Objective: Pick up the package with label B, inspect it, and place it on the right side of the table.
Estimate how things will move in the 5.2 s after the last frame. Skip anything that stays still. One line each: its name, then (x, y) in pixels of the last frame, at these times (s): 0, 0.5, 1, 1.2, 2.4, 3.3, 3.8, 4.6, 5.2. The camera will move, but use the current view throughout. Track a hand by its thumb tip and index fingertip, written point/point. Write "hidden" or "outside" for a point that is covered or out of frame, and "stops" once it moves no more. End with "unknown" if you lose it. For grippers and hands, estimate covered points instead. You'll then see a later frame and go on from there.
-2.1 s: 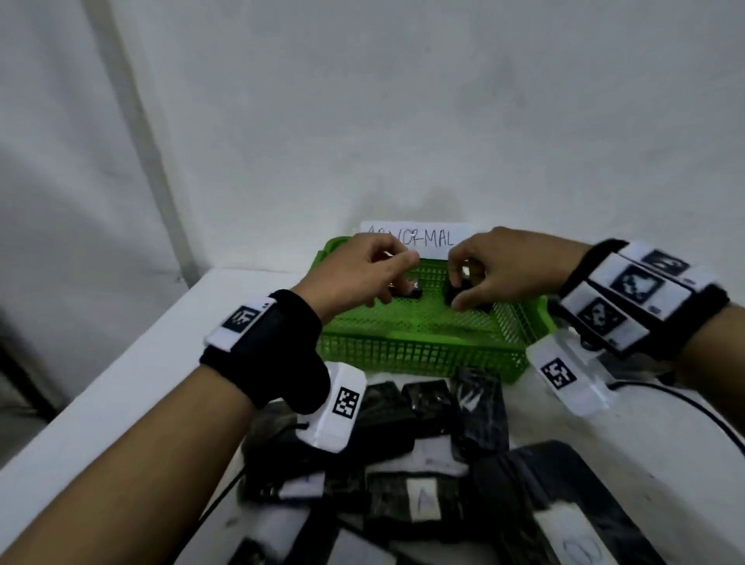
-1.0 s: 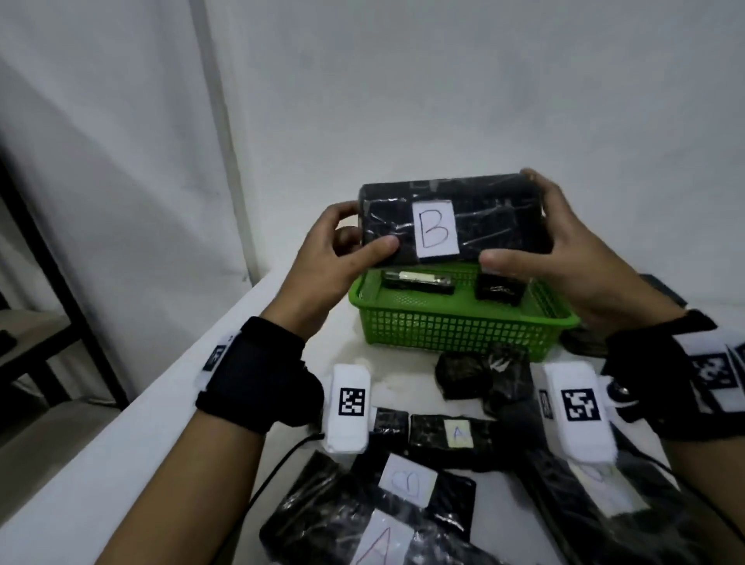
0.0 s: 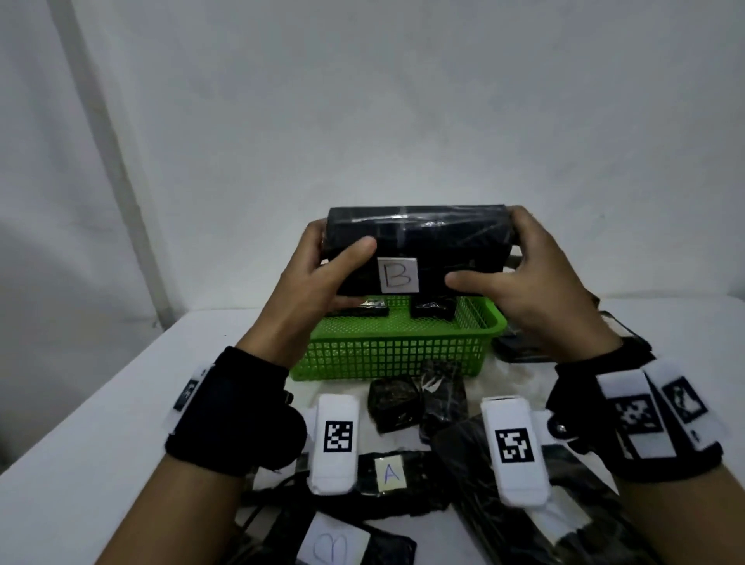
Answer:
black rectangular box package with label B: (418, 249) (409, 254) (412, 266) (419, 264) (400, 253) (415, 273) (434, 265) (451, 266) (433, 256)
left hand: (371, 244)/(360, 227) (368, 239)/(346, 231) (373, 268)/(355, 242) (382, 269)/(353, 225) (341, 238)/(330, 214) (389, 254)/(384, 223) (362, 221)/(403, 209) (425, 329)/(420, 260) (393, 317)/(397, 226)
right hand: (445, 274)/(472, 222) (448, 232)/(462, 227) (437, 266)/(458, 224) (450, 268)/(475, 218) (432, 265)/(462, 229) (393, 312)/(437, 209) (436, 270)/(443, 208) (426, 264)/(457, 219) (457, 222)/(446, 214)

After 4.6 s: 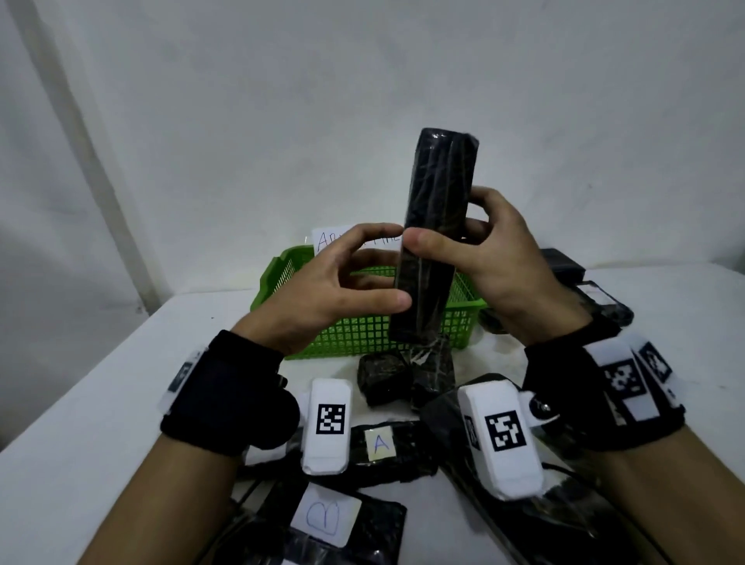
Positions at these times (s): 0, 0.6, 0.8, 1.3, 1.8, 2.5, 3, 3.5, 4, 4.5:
black rectangular box package with label B: (434, 237) (417, 227) (408, 235) (408, 222) (415, 222) (393, 234) (413, 227) (589, 299) (574, 338) (475, 347)
left hand: (410, 301)/(404, 232) (379, 292)/(380, 197) (371, 265)/(384, 204) (397, 268)/(391, 209) (392, 301)/(375, 202) (405, 295)/(383, 163) (379, 264)/(348, 165) (514, 310)/(509, 288) (519, 337)/(523, 334) (501, 366)/(494, 346)
right hand: (408, 234)/(441, 189) (440, 191)/(428, 183) (413, 210)/(421, 191) (411, 224)/(429, 190) (424, 221)/(417, 175) (410, 225)/(410, 170) (434, 302)/(446, 191) (603, 336)/(567, 264) (576, 375)/(538, 311) (510, 418)/(533, 422)

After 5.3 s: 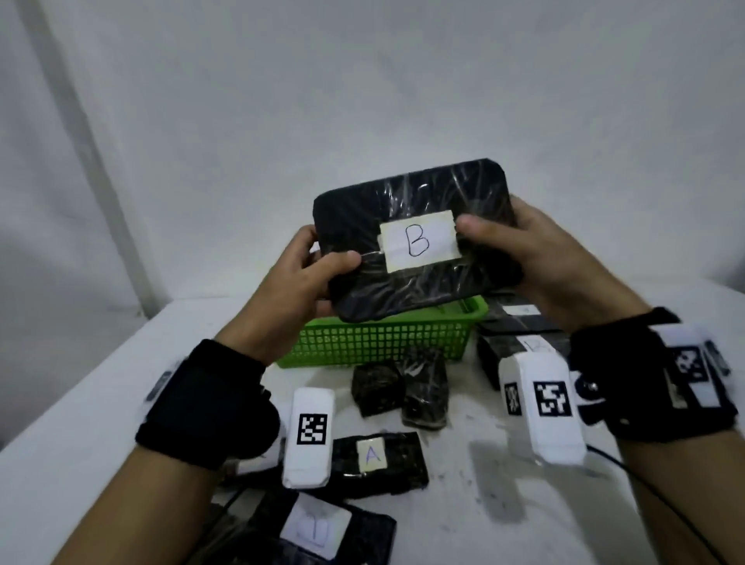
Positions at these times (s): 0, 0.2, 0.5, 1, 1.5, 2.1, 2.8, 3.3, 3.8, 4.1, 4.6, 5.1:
large rounded black package with label B: (416, 240) (362, 248) (357, 250) (345, 246) (342, 256) (361, 237) (351, 246) (364, 255) (359, 258) (348, 259) (357, 249) (380, 247)
left hand: (358, 258)/(351, 235) (310, 250)/(313, 235) (327, 245)/(308, 228) (313, 237)/(295, 220) (312, 234)/(281, 217) (325, 248)/(304, 217) (307, 244)/(309, 233) (309, 262)/(295, 219) (316, 270)/(314, 214) (333, 238)/(342, 187) (318, 209)/(345, 226) (359, 320)/(360, 233)
right hand: (454, 222)/(456, 208) (407, 242)/(407, 224) (399, 242)/(402, 231) (384, 236)/(401, 194) (391, 258)/(399, 241) (401, 249)/(433, 196) (394, 244)/(417, 219) (417, 243)/(451, 231) (403, 259)/(413, 212) (347, 289)/(386, 175) (359, 280)/(381, 198) (368, 262)/(407, 192)

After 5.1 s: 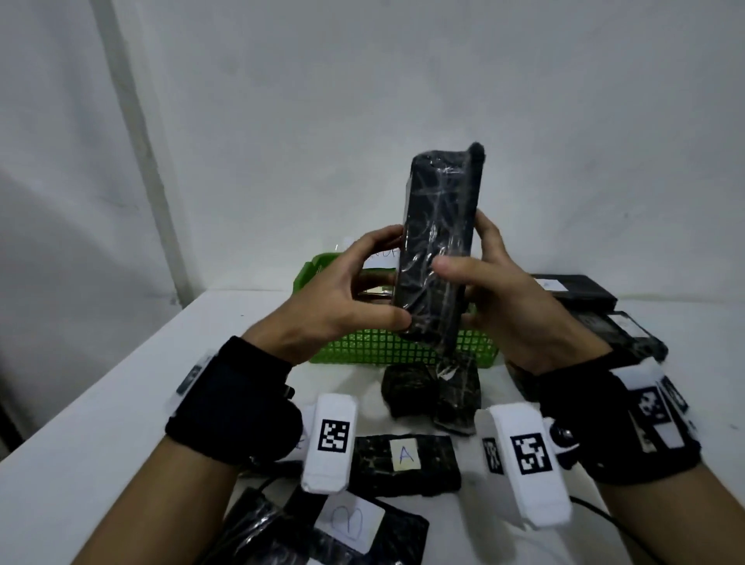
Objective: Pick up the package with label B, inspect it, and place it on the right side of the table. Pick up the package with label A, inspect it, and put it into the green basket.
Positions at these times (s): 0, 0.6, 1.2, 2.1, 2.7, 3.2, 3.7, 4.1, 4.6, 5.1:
large rounded black package with label B: (440, 247) (434, 249) (429, 269) (438, 258) (419, 275) (536, 314) (637, 445) (591, 461) (591, 461) hidden
flat black package with red A label: (274, 542) (274, 542) (274, 542) (274, 542) (274, 542) (274, 542) (274, 542) (274, 542) outside (309, 346)
left hand: (408, 319)/(409, 233) (386, 309)/(391, 218) (372, 281)/(410, 227) (357, 210)/(394, 205) (383, 273)/(380, 235) (463, 294)/(468, 243) (567, 408)/(561, 412) (458, 400)/(461, 400) (270, 552)/(284, 475) (265, 326)/(250, 271)
right hand: (425, 261)/(458, 196) (510, 195)/(431, 208) (420, 286)/(439, 212) (412, 300)/(470, 184) (423, 354)/(425, 210) (526, 393)/(490, 240) (604, 495)/(545, 382) (494, 439)/(467, 389) outside/(333, 522) (364, 335)/(361, 268)

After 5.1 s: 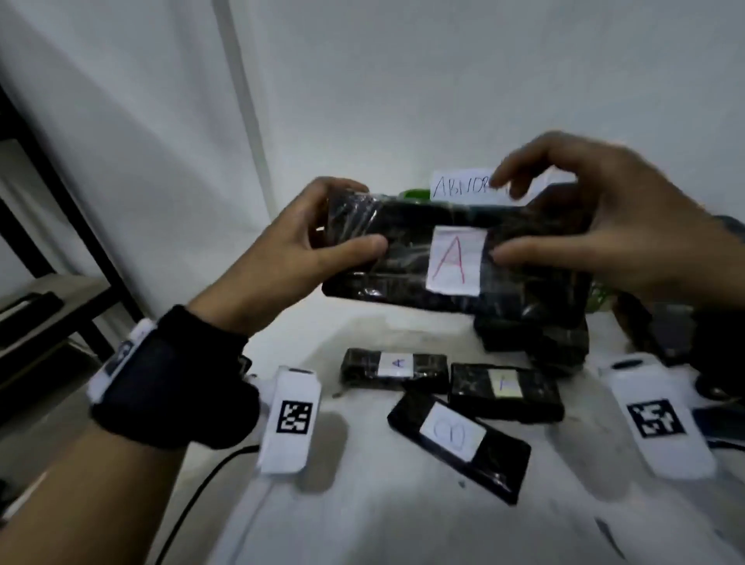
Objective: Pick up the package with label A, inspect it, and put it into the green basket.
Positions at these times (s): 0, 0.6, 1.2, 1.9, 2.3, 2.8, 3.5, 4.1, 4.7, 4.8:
flat black package with red A label: (456, 259) (565, 138) (567, 128) (573, 126) (554, 128) (574, 126) (578, 133) (567, 127) (591, 150) (591, 158)
left hand: (388, 248)/(368, 195) (508, 162)/(485, 135) (504, 136)/(472, 103) (499, 132)/(477, 117) (502, 153)/(466, 98) (497, 147)/(477, 109) (494, 130)/(483, 127) (503, 140)/(472, 118) (527, 156)/(504, 176) (543, 157)/(540, 187)
right hand: (496, 257)/(491, 188) (597, 148)/(623, 116) (600, 138)/(639, 99) (602, 128)/(651, 114) (598, 140)/(646, 112) (607, 139)/(663, 94) (617, 121)/(670, 108) (613, 143)/(634, 112) (625, 124)/(717, 80) (623, 125)/(685, 81)

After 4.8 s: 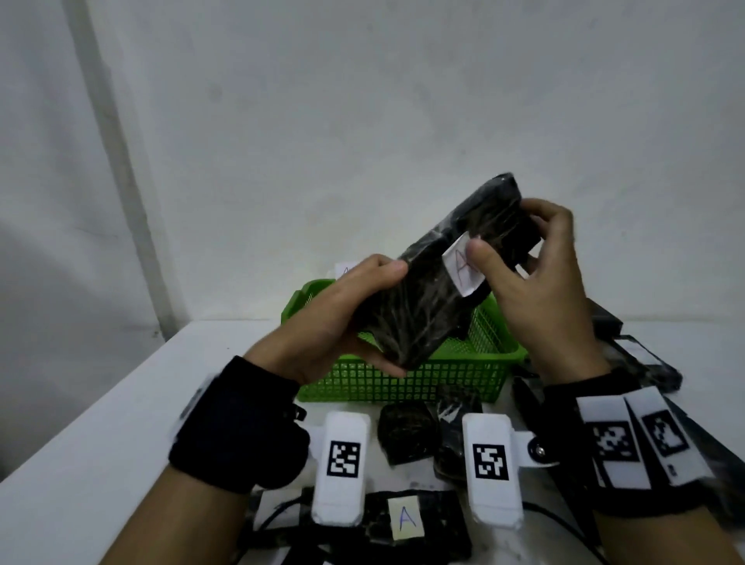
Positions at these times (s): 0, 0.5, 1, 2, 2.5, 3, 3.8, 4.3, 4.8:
flat black package with red A label: (448, 273) (414, 264) (414, 235) (420, 277) (405, 261) (456, 273) (408, 279) (373, 278) (354, 331)
left hand: (406, 270)/(415, 293) (393, 242)/(414, 249) (421, 298)/(395, 238) (398, 320)/(403, 242) (412, 296)/(388, 243) (425, 284)/(422, 226) (356, 243)/(369, 224) (309, 302)/(304, 289) (296, 319)/(306, 293)
right hand: (474, 240)/(517, 205) (418, 273)/(417, 204) (439, 248)/(448, 205) (447, 249)/(449, 239) (439, 251)/(436, 220) (441, 293)/(459, 212) (416, 336)/(420, 236) (381, 310)/(367, 265) (361, 355)/(343, 318)

